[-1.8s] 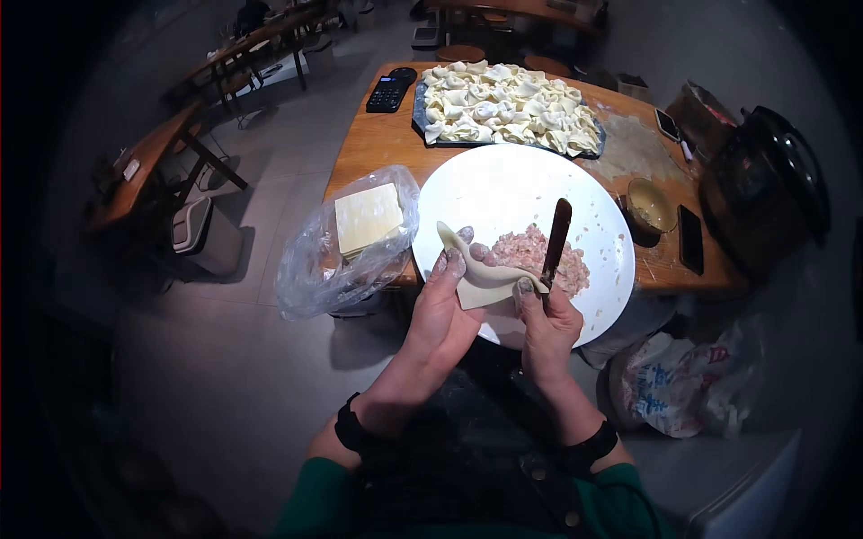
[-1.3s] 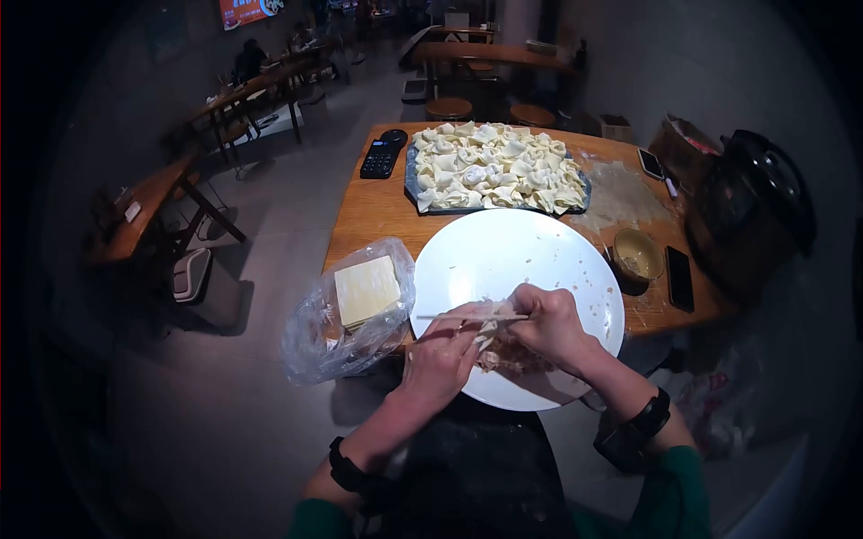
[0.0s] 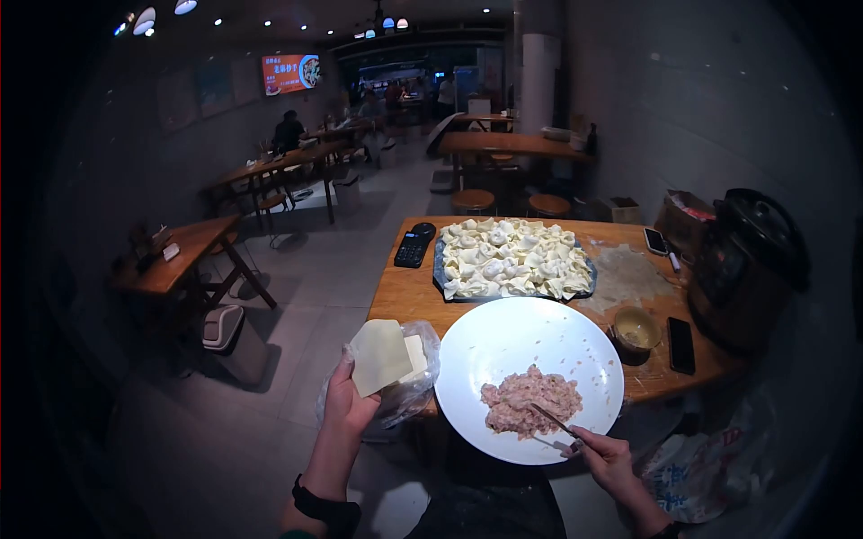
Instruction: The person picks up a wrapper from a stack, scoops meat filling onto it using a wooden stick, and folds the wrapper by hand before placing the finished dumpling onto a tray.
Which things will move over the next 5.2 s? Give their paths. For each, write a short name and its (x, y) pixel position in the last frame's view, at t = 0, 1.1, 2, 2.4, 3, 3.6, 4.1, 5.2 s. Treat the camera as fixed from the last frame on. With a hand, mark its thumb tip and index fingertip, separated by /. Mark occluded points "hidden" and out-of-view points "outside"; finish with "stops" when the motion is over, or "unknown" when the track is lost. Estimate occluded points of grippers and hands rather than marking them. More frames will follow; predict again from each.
flat wooden stick: (556, 422) (560, 431) (540, 429) (531, 438) (513, 457) (497, 451) hidden (643, 332)
square dumpling wrapper: (379, 356) (445, 472) (475, 478) (478, 476) (482, 473) (481, 450) (488, 419) (483, 417)
left hand: (346, 349)/(367, 339) (430, 456)/(446, 454) (456, 462)/(474, 461) (459, 459)/(478, 458) (468, 451)/(489, 446) (453, 434)/(479, 430) (448, 406)/(480, 384) (477, 400)/(487, 390)
right hand: (581, 448)/(573, 429) (589, 453)/(582, 437) (577, 451)/(561, 437) (567, 460)/(550, 446) (552, 482)/(533, 463) (536, 471)/(520, 440) (546, 452)/(521, 436) (660, 344)/(661, 347)

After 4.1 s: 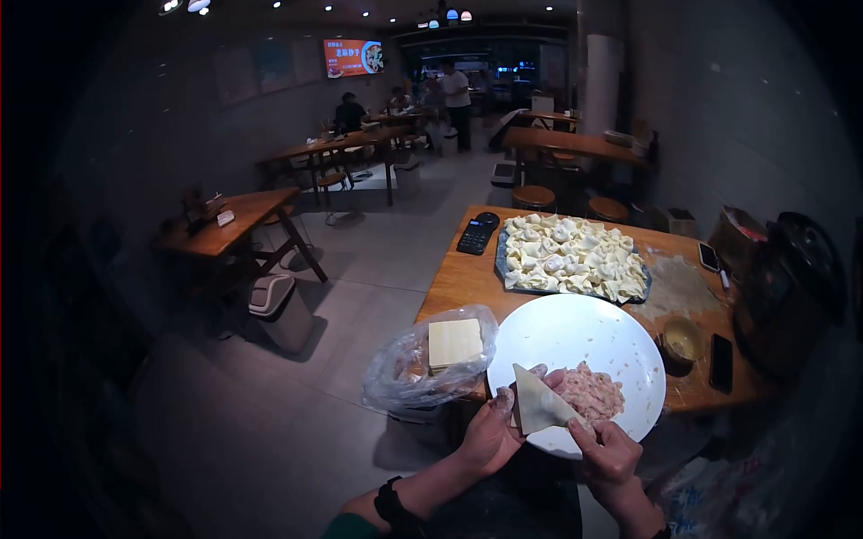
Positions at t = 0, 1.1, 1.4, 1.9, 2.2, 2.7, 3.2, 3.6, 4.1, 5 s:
flat wooden stick: hidden (689, 343) (571, 394) (590, 385) (581, 387) (554, 350) (592, 349) (614, 402) (624, 404) (618, 370)
square dumpling wrapper: (542, 404) (532, 405) (545, 415) (550, 399) (554, 405) (558, 367) hidden hidden hidden hidden
left hand: (507, 386)/(537, 370) (529, 387)/(539, 379) (545, 396)/(551, 385) (529, 383)/(541, 372) (537, 394)/(545, 383) (531, 398)/(546, 368) (459, 356)/(458, 350) (463, 350)/(463, 346) (445, 347)/(444, 329) (440, 345)/(434, 324)
right hand: (589, 445)/(569, 425) (704, 357)/(705, 360) (611, 406)/(605, 411) (559, 419)/(563, 409) (569, 412)/(573, 396) (575, 364)/(578, 360) (607, 371)/(601, 357) (632, 423)/(623, 412) (640, 429)/(632, 421) (635, 395)/(627, 391)

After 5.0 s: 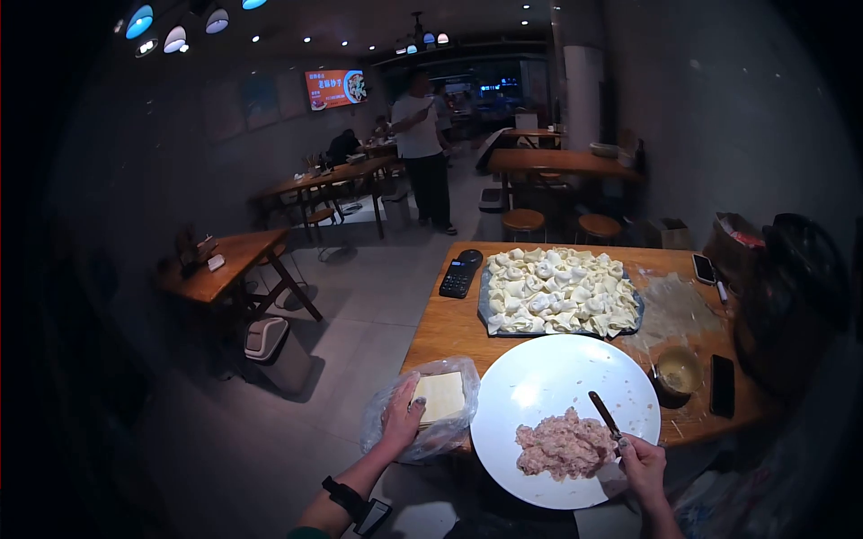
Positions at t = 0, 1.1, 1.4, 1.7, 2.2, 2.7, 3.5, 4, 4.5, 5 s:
flat wooden stick: (605, 418) (622, 419) (626, 416) (642, 413) (642, 415) (636, 420) (639, 387) (536, 272) (474, 290) (426, 292)
left hand: (422, 401)/(416, 379) (405, 398)/(407, 379) (402, 396)/(405, 378) (404, 395)/(407, 378) (403, 396)/(406, 379) (404, 397)/(406, 380) (407, 400)/(409, 377) stops
right hand: (623, 443)/(616, 438) (636, 448)/(630, 442) (629, 450)/(624, 441) (642, 442)/(632, 437) (641, 445)/(632, 440) (636, 448)/(629, 442) (653, 415)/(644, 411) (549, 296)/(563, 301) (500, 293)/(499, 289) (448, 285)/(443, 277)

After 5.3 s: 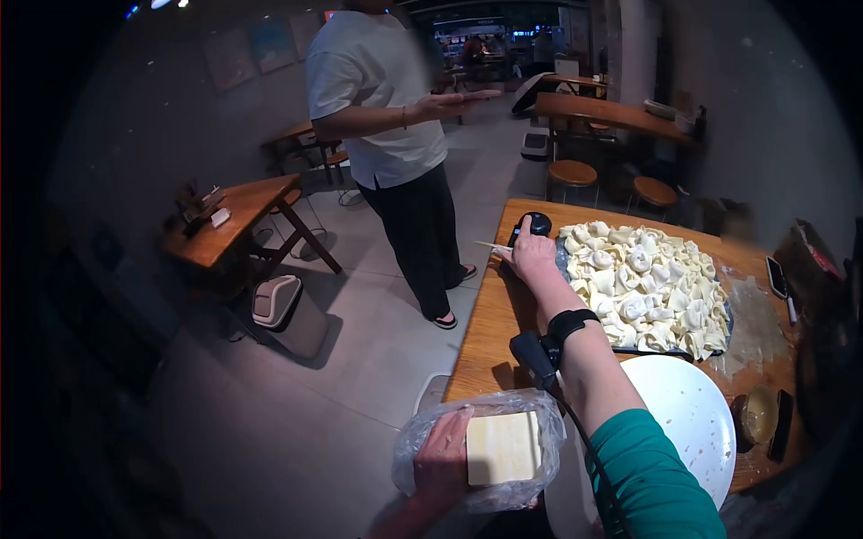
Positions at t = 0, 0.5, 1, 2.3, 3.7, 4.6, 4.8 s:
flat wooden stick: (494, 247) (500, 249) (524, 231) (506, 222) (524, 247) (657, 459) (659, 532)
right hand: (496, 253)/(530, 214) (498, 255)/(536, 223) (527, 243)/(547, 227) (516, 244)/(519, 256) (538, 267)/(543, 274) (686, 486)/(673, 471) outside

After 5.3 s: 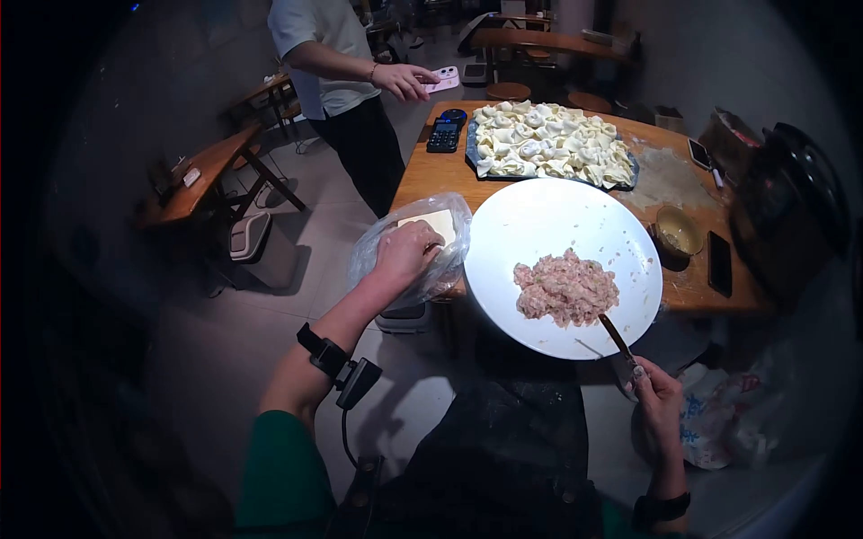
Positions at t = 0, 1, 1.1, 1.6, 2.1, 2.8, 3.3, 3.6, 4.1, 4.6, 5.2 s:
flat wooden stick: (618, 341) (590, 305) (581, 311) (574, 327) (568, 328) (545, 372) (574, 328) (629, 283) (679, 235) (605, 286) (538, 293)
square dumpling wrapper: (431, 228) (425, 252) (443, 292) (473, 373) (513, 365) (502, 364) (510, 308) (518, 313) (522, 302) (533, 305) (557, 317)
left hand: (436, 251)/(438, 245) (396, 231)/(426, 229) (412, 269)/(434, 261) (462, 351)/(478, 355) (503, 334)/(526, 338) (479, 342)/(510, 341) (468, 276)/(517, 265) (496, 286)/(504, 271) (523, 276)/(530, 269) (528, 279)/(537, 266) (543, 301)/(550, 288)
right hand: (638, 373)/(630, 358) (625, 343)/(615, 321) (621, 348)/(607, 325) (612, 368)/(598, 342) (602, 365)/(588, 341) (584, 398)/(574, 368) (576, 348)/(553, 324) (582, 349)/(575, 325) (699, 251)/(696, 250) (597, 316)/(594, 313) (572, 312)/(570, 280)

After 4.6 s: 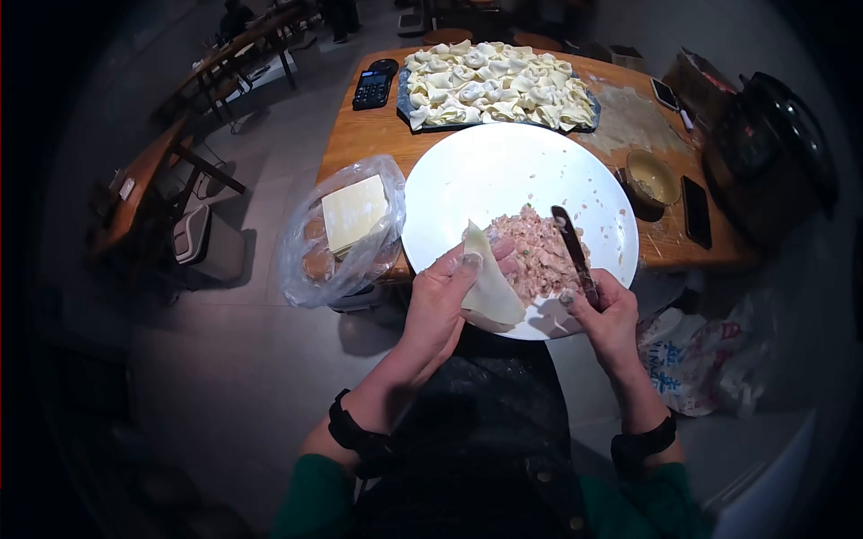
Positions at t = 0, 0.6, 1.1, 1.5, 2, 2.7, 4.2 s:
flat wooden stick: (576, 253) (494, 276) (582, 109) (587, 83) (556, 276) (557, 312) (492, 328)
square dumpling wrapper: (489, 284) (522, 297) (588, 134) (579, 115) hidden hidden hidden
square dumpling wrapper: (355, 212) (355, 212) (355, 212) (355, 212) (360, 203) (369, 294) (475, 319)
left hand: (478, 258)/(490, 238) (501, 282)/(508, 265) (438, 253)/(458, 214) (357, 237)/(366, 218) (358, 221)/(357, 208) (332, 291)/(356, 272) (426, 303)/(468, 288)
right hand: (569, 291)/(564, 286) (539, 293)/(534, 257) (602, 138)/(609, 141) (589, 106)/(588, 106) (584, 306)/(569, 290) (597, 338)/(581, 314) (550, 354)/(531, 315)

